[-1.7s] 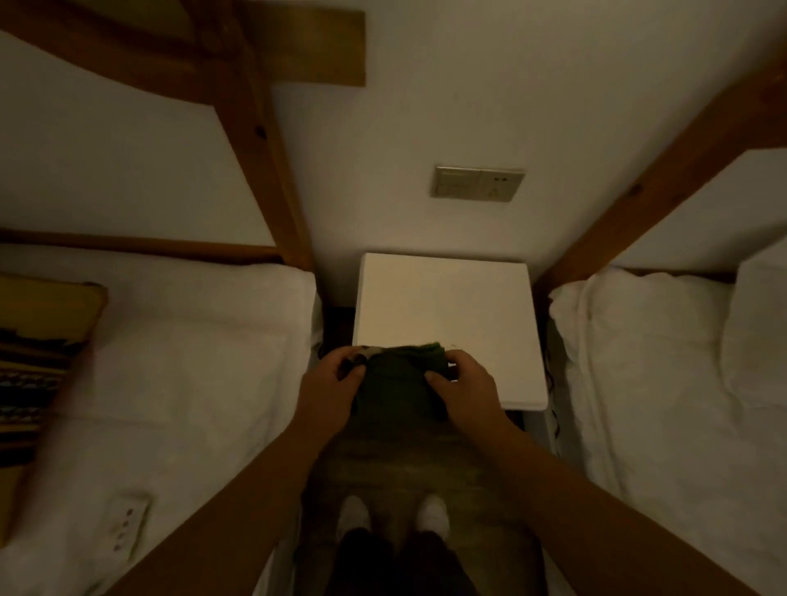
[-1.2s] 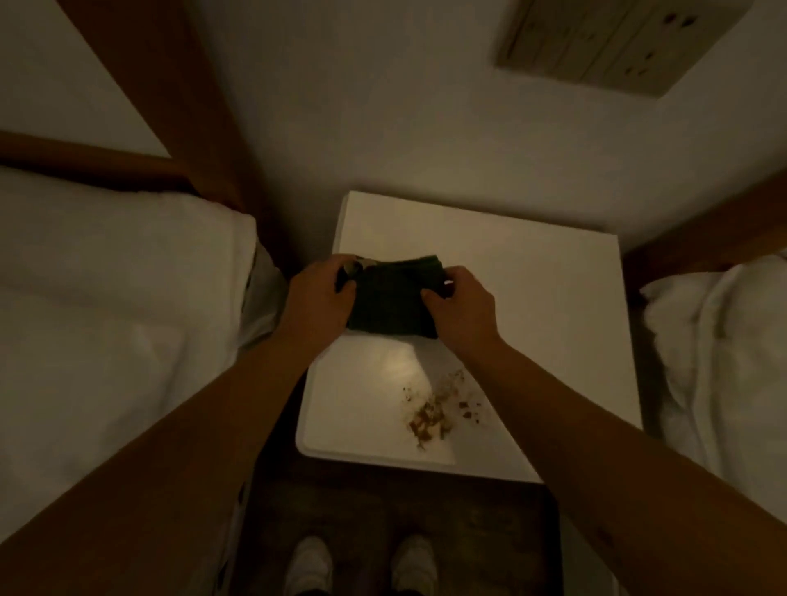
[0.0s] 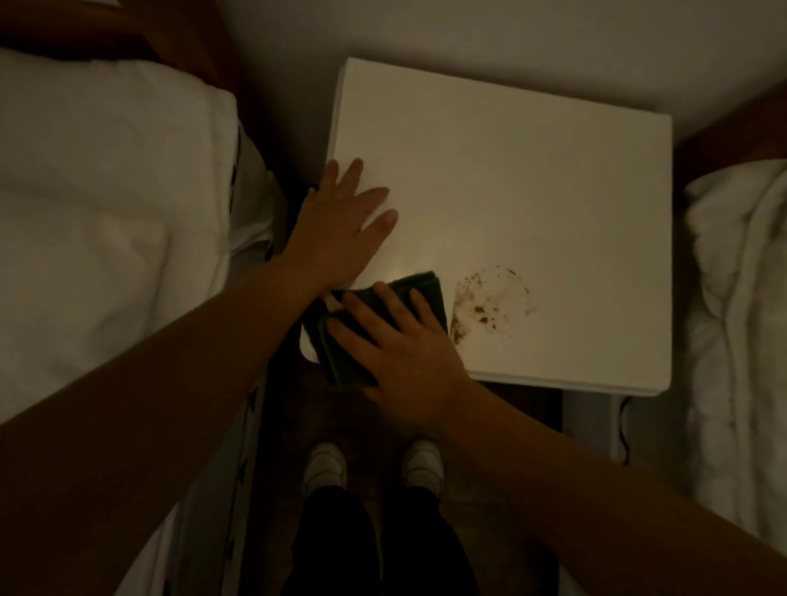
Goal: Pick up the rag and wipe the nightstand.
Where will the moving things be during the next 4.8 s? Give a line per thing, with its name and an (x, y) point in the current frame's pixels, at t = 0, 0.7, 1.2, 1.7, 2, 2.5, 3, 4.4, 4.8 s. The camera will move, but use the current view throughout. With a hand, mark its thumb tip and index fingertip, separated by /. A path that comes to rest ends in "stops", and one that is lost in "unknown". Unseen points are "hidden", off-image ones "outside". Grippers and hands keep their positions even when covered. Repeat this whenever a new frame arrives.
dark green rag: (375, 326) (455, 150) (462, 220) (427, 352) (581, 201) (535, 247) (522, 279) (572, 319) (387, 312)
left hand: (391, 210)/(383, 182) (395, 220)/(395, 183) (389, 218)/(393, 181) (392, 223)/(393, 184) (421, 227)/(409, 180) (422, 225)/(413, 176) (422, 228)/(412, 179) (401, 296)/(385, 247) (371, 284)/(363, 247)
right hand: (356, 385)/(337, 318) (472, 160)/(477, 115) (429, 254)/(427, 207) (434, 373)/(425, 330) (564, 212)/(582, 182) (523, 272)/(529, 237) (522, 303)/(519, 271) (549, 329)/(576, 309) (361, 333)/(390, 295)

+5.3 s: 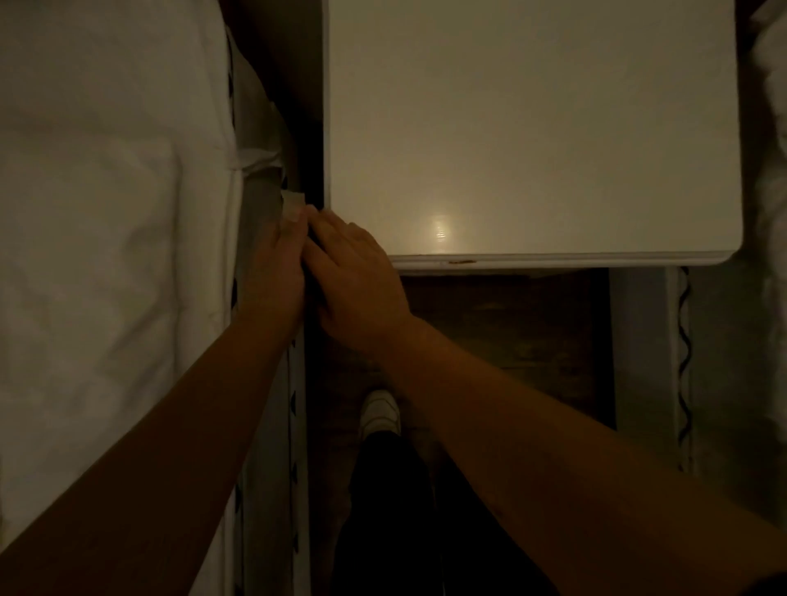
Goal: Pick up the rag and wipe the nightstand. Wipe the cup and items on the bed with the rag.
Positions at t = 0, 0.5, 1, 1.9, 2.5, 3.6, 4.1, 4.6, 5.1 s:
dark green rag: (304, 246) (468, 281) (467, 243) (362, 259) (243, 260) outside outside outside outside
left hand: (301, 208)/(318, 213) (361, 297)/(372, 285) (403, 250)/(373, 198) (311, 249)/(328, 245) (213, 236)/(194, 215) outside outside outside outside
right hand: (315, 292)/(302, 224) (441, 302)/(491, 254) (430, 252)/(500, 228) (358, 320)/(364, 249) (223, 270)/(240, 189) outside outside outside outside

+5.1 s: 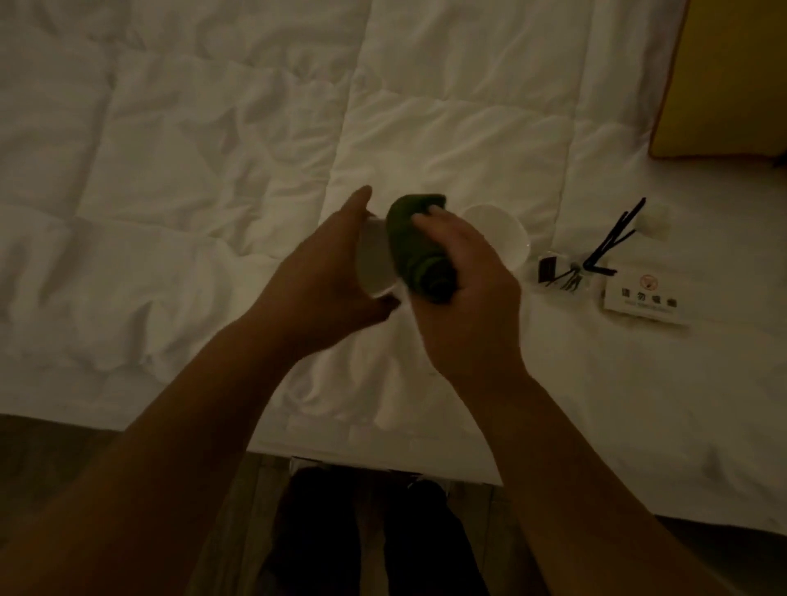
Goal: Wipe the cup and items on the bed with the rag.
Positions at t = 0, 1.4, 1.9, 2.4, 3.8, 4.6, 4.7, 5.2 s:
dark green rag: (419, 246) (403, 182) (415, 118) (520, 113) (518, 114) (486, 130) (468, 162) (556, 289)
white cup: (379, 256) (353, 215) (366, 179) (390, 110) (431, 101) (429, 206) (410, 199) (392, 202)
left hand: (404, 308)/(370, 184) (317, 191)/(383, 189) unknown
right hand: (406, 274)/(422, 218) (385, 196)/(412, 161) (411, 130)/(442, 95) (486, 116)/(492, 51) (487, 100)/(507, 73) (455, 137)/(458, 87) (441, 186)/(454, 132) (553, 284)/(579, 267)

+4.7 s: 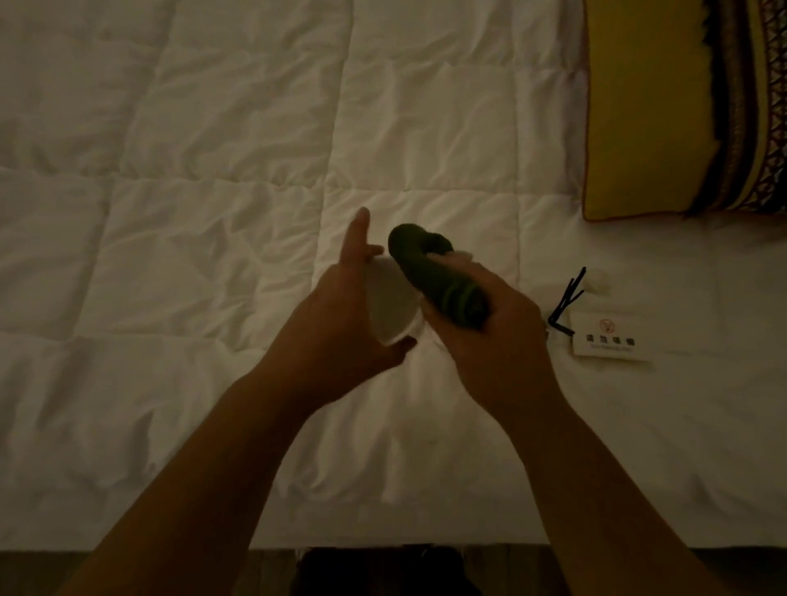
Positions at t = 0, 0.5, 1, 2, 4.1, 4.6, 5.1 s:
dark green rag: (437, 273) (527, 358) (514, 334) (472, 345) (450, 305) (497, 286) (496, 344)
white cup: (392, 299) (366, 299) (348, 298) stops
white cup: (479, 317) (479, 317) (482, 318) (446, 354) hidden (476, 342) (450, 318)
left hand: (423, 347)/(359, 202) (420, 324)/(377, 245) (502, 357)/(463, 268) (486, 395)/(435, 292) unknown
right hand: (418, 292)/(422, 253) (523, 353)/(542, 337) (499, 351)/(513, 312) (467, 350)/(470, 319) (450, 317)/(466, 277) (493, 283)/(468, 272) (488, 347)/(478, 327)

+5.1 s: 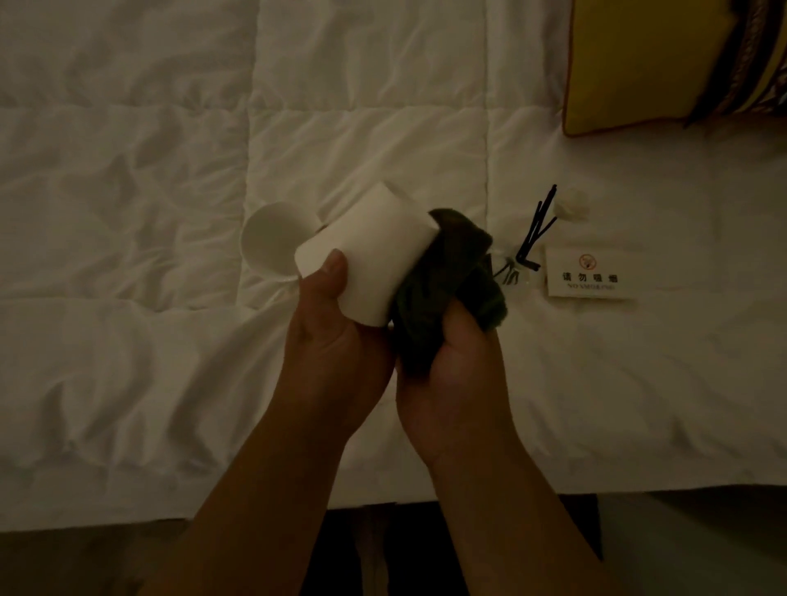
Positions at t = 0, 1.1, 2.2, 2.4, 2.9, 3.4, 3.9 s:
dark green rag: (445, 285) (569, 359) (625, 307) (615, 297) (599, 256) (610, 245) (605, 267)
white cup: (369, 252) (406, 241) (383, 245) stops
reed diffuser with white flower: (513, 268) (513, 268) (564, 274) (577, 284) (572, 256) (578, 243) (584, 250)
left hand: (342, 255)/(366, 230) (436, 282)/(414, 190) (583, 294)/(580, 243) (608, 303)/(613, 253) (583, 268)/(615, 221) (579, 246)/(596, 192) (631, 257)/(608, 197)
right hand: (434, 289)/(425, 266) (582, 361)/(566, 331) (628, 309)/(618, 285) (612, 279)/(600, 264) (611, 227)/(571, 213) (627, 219)/(572, 208) (620, 229)/(563, 205)

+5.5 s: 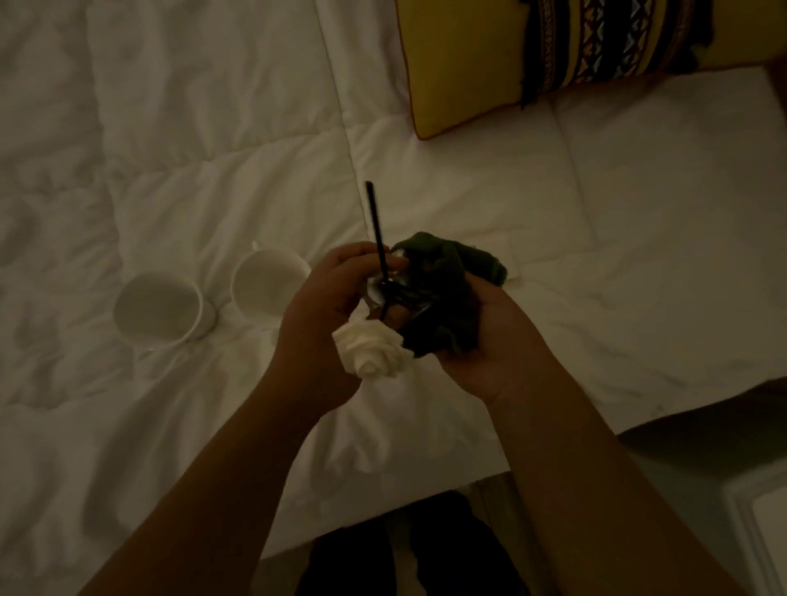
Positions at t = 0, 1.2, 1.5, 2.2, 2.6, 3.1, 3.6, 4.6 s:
dark green rag: (443, 289) (590, 246) (606, 238) (547, 243) (620, 200) (611, 220) (689, 235) (559, 229)
reed diffuser with white flower: (391, 297) (384, 283) stops
no-smoking sign: (502, 253) (502, 253) (486, 259) (552, 252) (614, 245) (602, 262) (584, 261) (553, 266)
left hand: (396, 295)/(402, 251) (493, 321)/(471, 297) (478, 266)/(431, 250) (506, 221)/(527, 221) (569, 234)/(568, 223) (592, 238)/(554, 223) (548, 238)/(514, 220) (544, 224)/(544, 224)
right hand: (430, 259)/(403, 252) (600, 228)/(573, 211) (605, 227)/(591, 205) (537, 263)/(538, 222) (601, 209)/(623, 176) (590, 235)/(620, 190) (661, 229)/(669, 199) (550, 240)/(563, 204)

